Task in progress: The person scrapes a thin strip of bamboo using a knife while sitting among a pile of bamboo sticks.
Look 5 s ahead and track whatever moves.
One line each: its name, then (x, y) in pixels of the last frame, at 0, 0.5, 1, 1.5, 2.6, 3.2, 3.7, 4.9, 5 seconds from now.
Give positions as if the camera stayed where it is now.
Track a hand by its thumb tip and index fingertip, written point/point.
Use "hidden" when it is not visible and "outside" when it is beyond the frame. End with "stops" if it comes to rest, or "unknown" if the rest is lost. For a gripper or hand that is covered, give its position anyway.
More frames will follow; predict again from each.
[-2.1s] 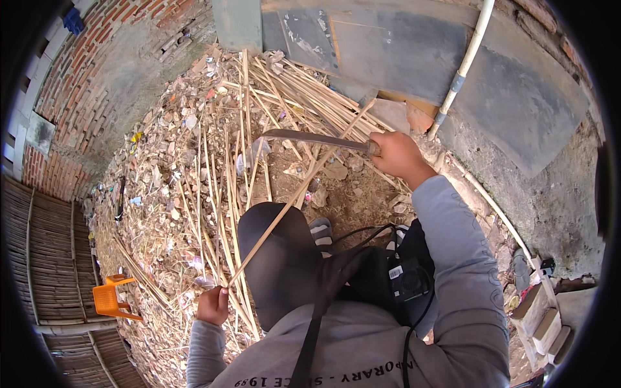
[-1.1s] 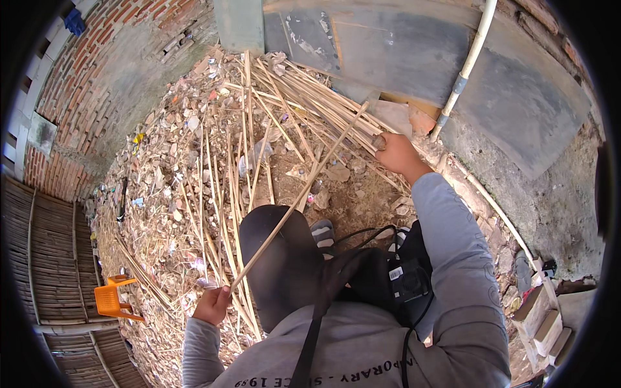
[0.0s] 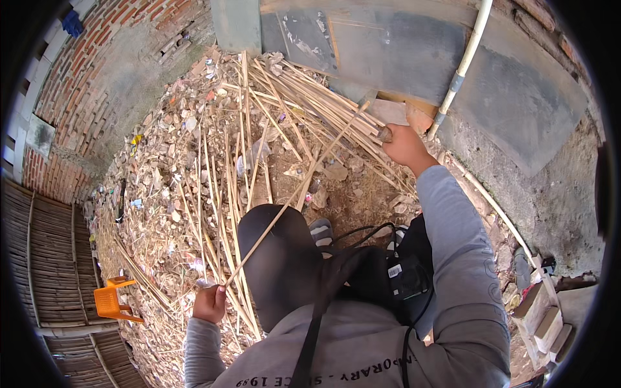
long knife with wooden handle: (350, 113) (351, 114) (328, 133) (329, 131) (289, 178) (296, 162) (299, 152) (289, 173) (303, 151)
thin bamboo strip: (300, 188) (300, 188) (298, 190) (301, 194) (307, 184) (296, 171) (298, 179) (307, 179) (303, 175)
left hand: (222, 286)/(222, 299) (220, 282)/(220, 294) (224, 288)/(221, 298) (222, 285)/(217, 295) (255, 280)/(246, 287) (255, 277)/(247, 280) (252, 271)/(243, 277) stops
right hand: (386, 146)/(383, 134) (385, 145)/(381, 134) (376, 158)/(374, 150) (380, 152)/(378, 141) (348, 187)/(343, 178) (347, 180)/(345, 171) (347, 176)/(345, 166) stops

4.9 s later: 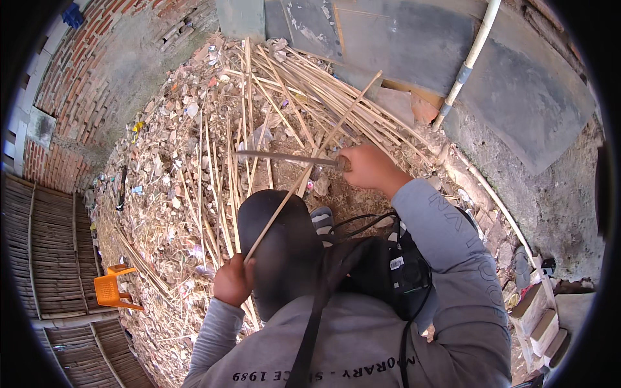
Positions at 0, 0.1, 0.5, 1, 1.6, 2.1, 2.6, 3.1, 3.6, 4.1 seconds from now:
long knife with wooden handle: (293, 158) (308, 136) (313, 128) (296, 150) (310, 144) (324, 126) (319, 128) (307, 149) (300, 167) (285, 173)
thin bamboo strip: (311, 165) (307, 161) (307, 162) (308, 169) (313, 169) (318, 172) (318, 178) (316, 176) (311, 170) (308, 164)
left hand: (252, 259)/(242, 263) (252, 258)/(242, 263) (251, 259)/(242, 269) (254, 259)/(246, 271) (255, 258)/(247, 267) (254, 259)/(246, 267) (252, 264)/(242, 272) (248, 270)/(240, 276) (255, 262)/(245, 266) (252, 255)/(246, 268)
right hand: (348, 167)/(344, 152) (349, 165)/(348, 150) (355, 159)/(355, 149) (348, 175)/(344, 162) (359, 166)/(355, 155) (369, 154)/(366, 142) (369, 157)/(366, 142) (371, 160)/(363, 148) (356, 175)/(347, 159) (344, 181)/(333, 166)

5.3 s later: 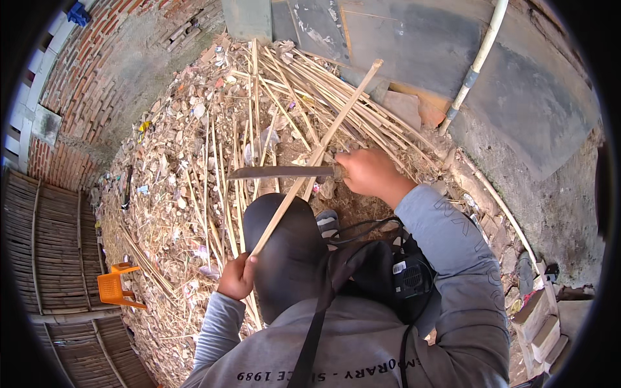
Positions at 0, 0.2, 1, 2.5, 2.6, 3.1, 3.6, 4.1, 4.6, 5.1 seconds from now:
long knife with wooden handle: (286, 172) (312, 141) (327, 126) (306, 158) (347, 117) (345, 111) (361, 102) (328, 133) (318, 144) (297, 184)
thin bamboo strip: (314, 158) (319, 163) (320, 164) (309, 173) (307, 174) (309, 168) (302, 178) (309, 212) (320, 201) (318, 165)
left hand: (255, 256)/(251, 268) (256, 254)/(252, 266) (256, 256)/(254, 265) (248, 281)/(246, 281) (248, 277)/(245, 277) (245, 275)/(239, 277) (239, 285)/(230, 285) (257, 271)/(241, 261) (254, 282)/(238, 287) (266, 259)/(254, 272)
right hand: (351, 176)/(346, 162) (362, 162)/(360, 152) (371, 158)/(367, 143) (368, 160)/(365, 145) (379, 149)/(378, 137) (390, 141)/(389, 128) (393, 135)/(393, 122) (378, 154)/(377, 140) (376, 161)/(369, 145) (356, 184)/(350, 170)

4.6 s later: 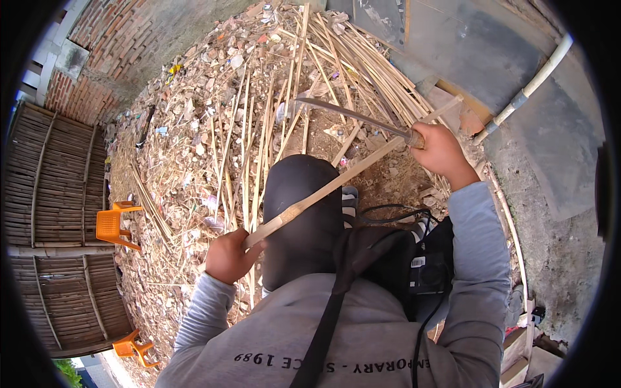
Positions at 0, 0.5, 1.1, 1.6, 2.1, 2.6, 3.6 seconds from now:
long knife with wooden handle: (360, 117) (330, 152) (331, 137) (336, 122) (337, 127) (390, 95) (335, 132)
thin bamboo strip: (349, 175) (355, 137) (356, 134) (359, 125) (359, 126) (361, 128) (366, 129)
left hand: (264, 244)/(245, 247) (281, 223)/(265, 234) (281, 223)/(266, 234) (279, 222)/(263, 234) (278, 221)/(265, 233) (276, 220)/(263, 232) (273, 230)/(261, 241)
right hand: (413, 149)/(410, 131) (389, 166)/(386, 151) (389, 157)/(386, 143) (390, 153)/(388, 141) (393, 149)/(393, 137) (410, 140)/(413, 129) (397, 149)/(400, 139)

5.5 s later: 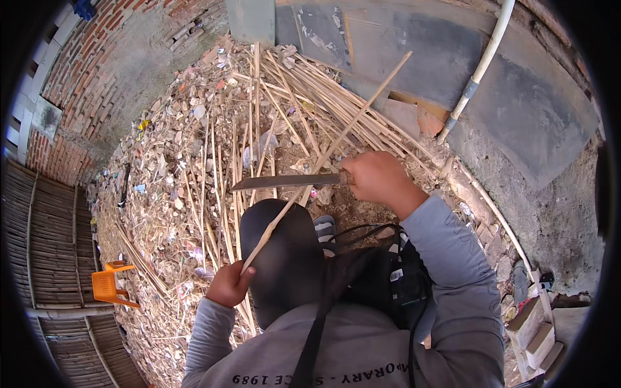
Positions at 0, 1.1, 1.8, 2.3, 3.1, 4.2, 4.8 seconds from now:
long knife with wooden handle: (292, 180) (305, 151) (304, 151) (329, 132) (319, 152) (318, 151) (330, 135)
thin bamboo strip: (322, 162) (329, 162) (328, 159) (333, 172) (325, 170) stops
left hand: (254, 267)/(246, 276) (255, 269)/(243, 276) (255, 269)/(245, 276) (254, 281)/(248, 288) (250, 282)/(239, 289) (247, 280)/(236, 288) (245, 278)/(234, 287)
right hand: (357, 179)/(355, 169) (368, 166)/(366, 151) (371, 165)/(367, 148) (383, 157)/(379, 140) (379, 166)/(375, 154) (375, 170)/(372, 159) (384, 161)/(380, 147)

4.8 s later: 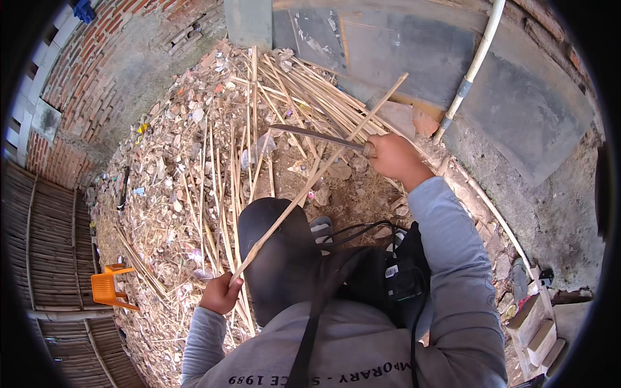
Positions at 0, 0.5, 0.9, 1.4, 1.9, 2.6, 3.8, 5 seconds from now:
long knife with wooden handle: (322, 137) (309, 147) (310, 149) (334, 124) (347, 122) (347, 124) (377, 106) (375, 118)
right hand: (376, 160)/(372, 147) (372, 161)/(366, 147) (374, 160)/(370, 148) (382, 154)/(379, 143) (381, 152)/(379, 137) (383, 155)/(380, 142) (402, 145)/(404, 135) (403, 151)/(402, 137)

